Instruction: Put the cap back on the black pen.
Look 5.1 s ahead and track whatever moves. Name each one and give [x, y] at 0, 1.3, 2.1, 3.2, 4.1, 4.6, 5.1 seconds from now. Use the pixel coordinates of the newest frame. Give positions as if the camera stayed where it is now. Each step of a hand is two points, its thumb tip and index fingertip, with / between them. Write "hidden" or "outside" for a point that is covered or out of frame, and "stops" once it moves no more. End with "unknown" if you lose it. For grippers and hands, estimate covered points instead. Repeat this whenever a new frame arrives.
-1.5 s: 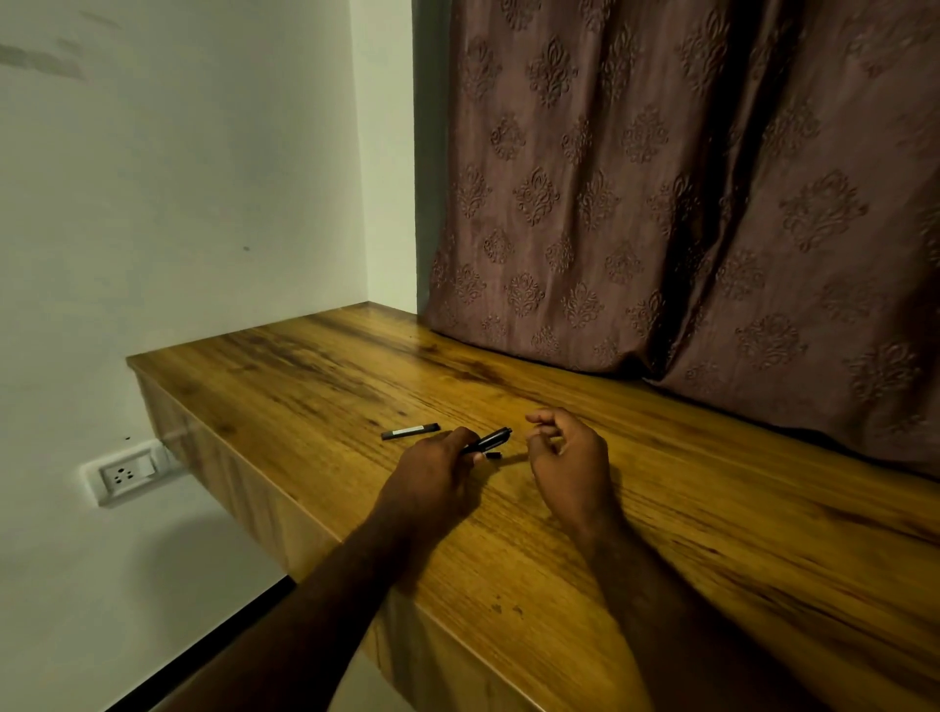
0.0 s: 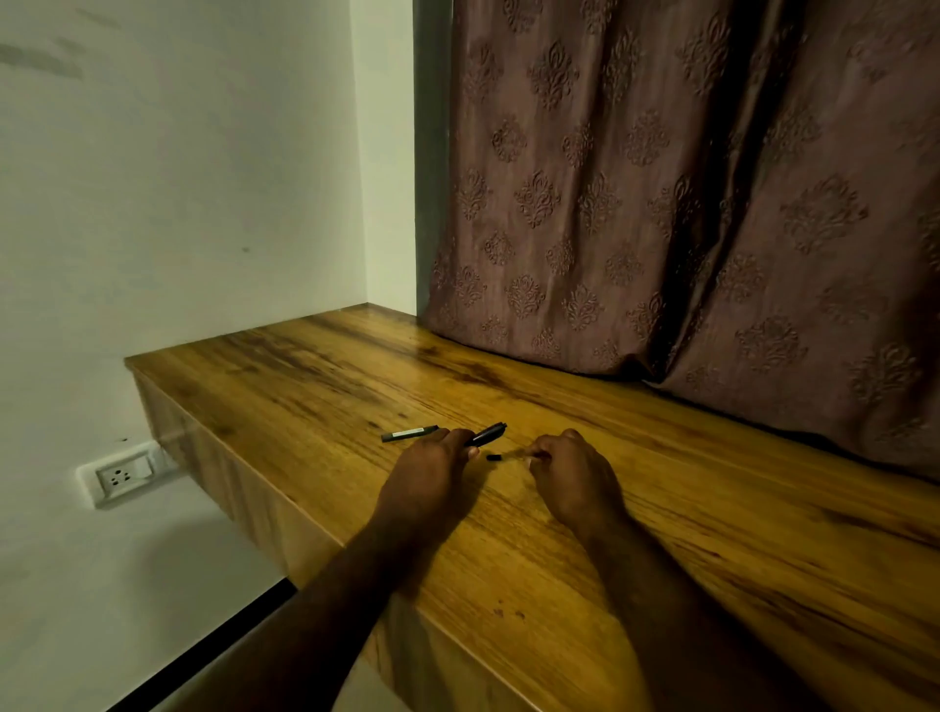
small black pen cap: [493, 457] [493, 457] [493, 457] hidden [524, 440] [518, 441] [518, 445]
right hand: [529, 454]/[525, 450] [516, 441]/[508, 438] [518, 438]/[512, 438] [517, 467]/[490, 460] [532, 441]/[519, 431] [527, 444]/[521, 436] [519, 434]/[516, 450]

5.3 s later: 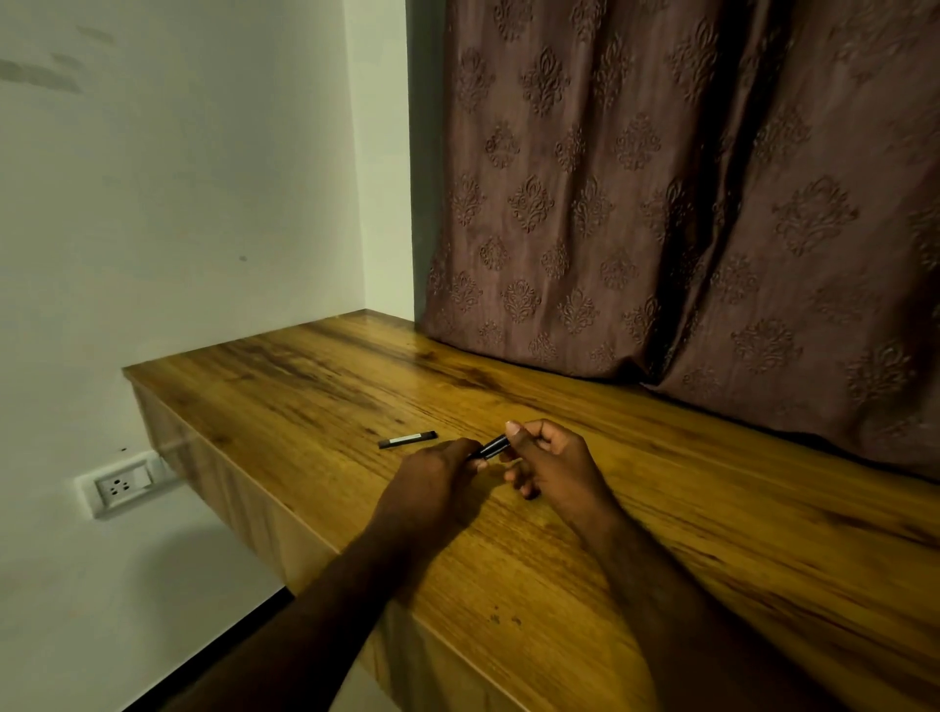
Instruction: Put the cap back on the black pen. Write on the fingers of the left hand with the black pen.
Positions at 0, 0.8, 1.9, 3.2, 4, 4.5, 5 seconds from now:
black pen: [488, 451] [532, 415] [558, 404] [551, 410] [549, 407] [547, 406] [541, 409]
left hand: [495, 461]/[483, 468] [506, 470]/[502, 490] [472, 497]/[494, 488] [468, 493]/[494, 483] stops
right hand: [507, 426]/[506, 446] [567, 361]/[533, 393] [598, 341]/[567, 392] [590, 344]/[563, 397] [585, 337]/[557, 396] [587, 335]/[557, 395] [576, 341]/[550, 398]

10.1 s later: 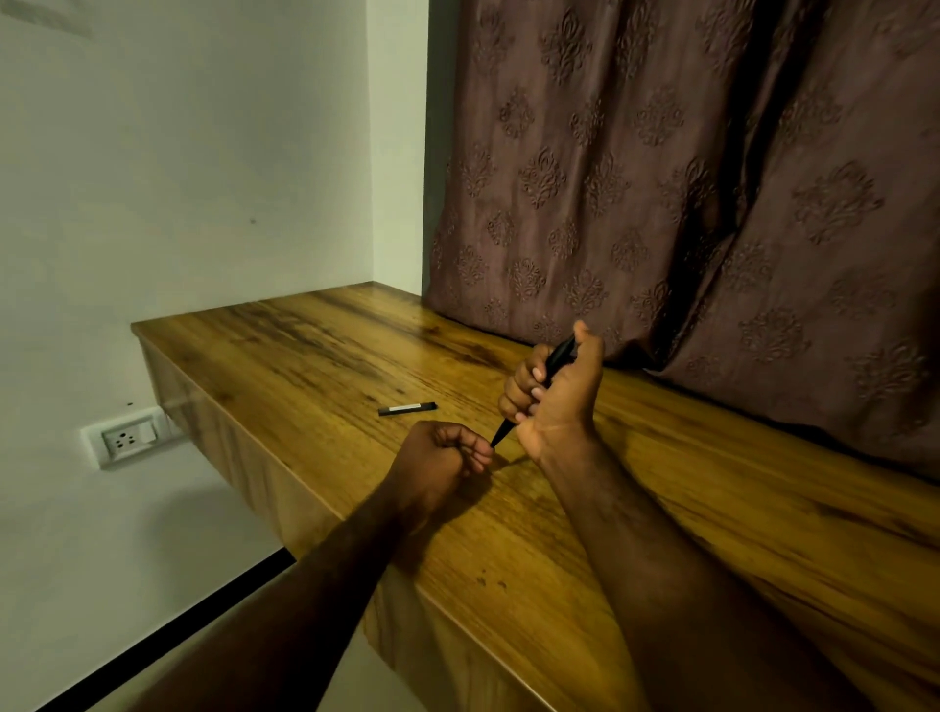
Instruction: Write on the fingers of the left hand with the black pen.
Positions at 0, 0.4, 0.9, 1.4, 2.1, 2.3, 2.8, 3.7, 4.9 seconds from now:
black pen: [535, 391] [532, 393] [534, 391] [534, 381] [535, 397] [539, 397] [532, 400] [525, 404] [524, 409]
left hand: [460, 465]/[489, 457] [461, 465]/[487, 458] [461, 460]/[487, 455] [459, 462]/[487, 455] [460, 462]/[486, 459] [470, 471]/[498, 469] [482, 469]/[510, 466] [478, 475]/[505, 471] [479, 477]/[506, 474]
right hand: [573, 328]/[544, 378] [570, 330]/[542, 380] [573, 328]/[545, 377] [553, 342]/[533, 348] [540, 358]/[560, 323] [545, 359]/[559, 332] [533, 358]/[541, 332] [527, 363]/[540, 336] [526, 366]/[531, 341]

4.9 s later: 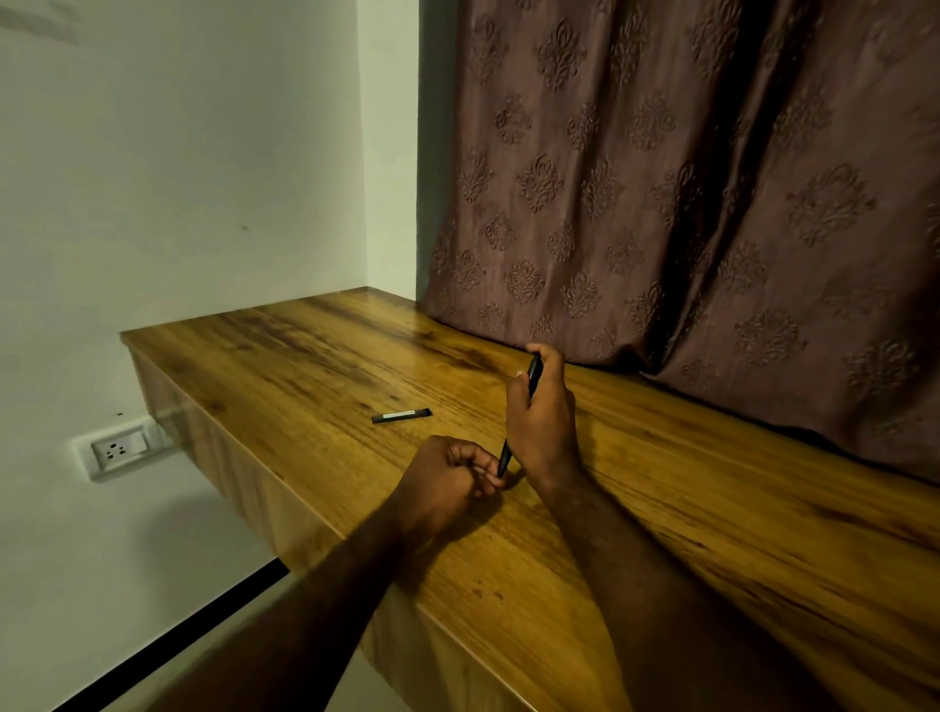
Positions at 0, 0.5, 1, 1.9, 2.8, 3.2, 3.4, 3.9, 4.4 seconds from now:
black pen: [519, 414] [521, 412] [526, 408] [522, 409] [537, 400] stops
left hand: [474, 485]/[501, 481] [478, 481]/[500, 479] [480, 485]/[503, 483] [479, 490]/[500, 482] [469, 471]/[497, 463] stops
right hand: [520, 371]/[525, 346] [524, 367]/[532, 341] [530, 366]/[538, 339] [525, 362]/[534, 332] [573, 340]/[545, 378] stops

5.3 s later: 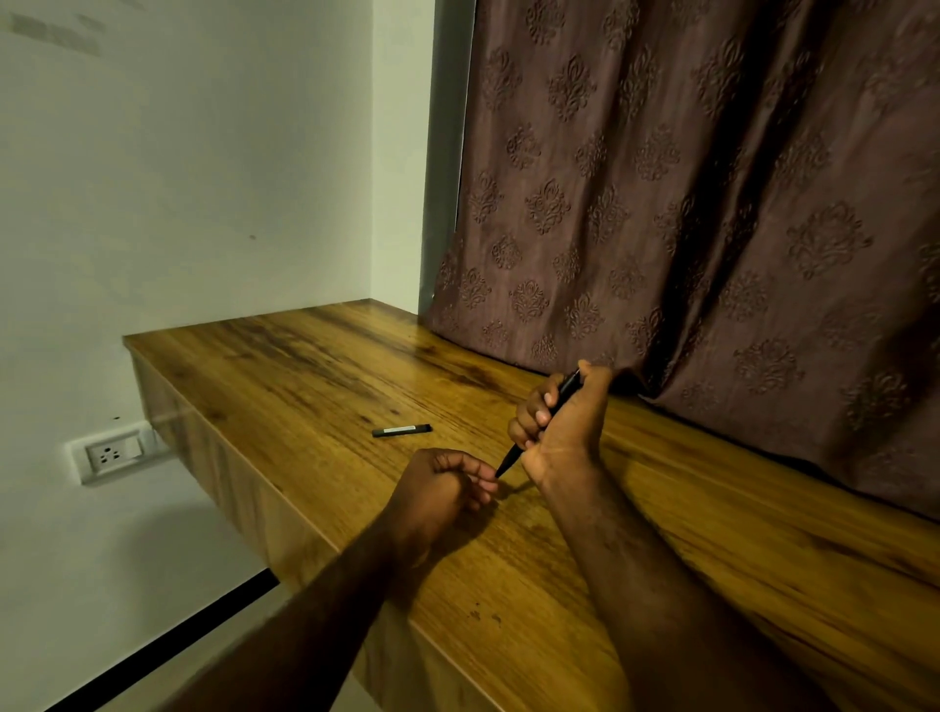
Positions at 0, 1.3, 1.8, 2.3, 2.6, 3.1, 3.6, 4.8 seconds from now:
black pen: [539, 421] [540, 423] [539, 423] [547, 407] [545, 408] [537, 412] [521, 420] [526, 461]
left hand: [466, 490]/[496, 481] [468, 489]/[498, 484] [467, 493]/[497, 486] [465, 488]/[494, 481] [462, 486]/[492, 482] [464, 485]/[494, 481] [464, 486]/[494, 484] [510, 491]/[516, 493]
right hand: [578, 361]/[551, 399] [582, 364]/[553, 399] [578, 363]/[551, 398] [599, 339]/[553, 386] [585, 341]/[551, 387] [572, 347]/[543, 394] [566, 357]/[524, 396] [554, 415]/[542, 411]

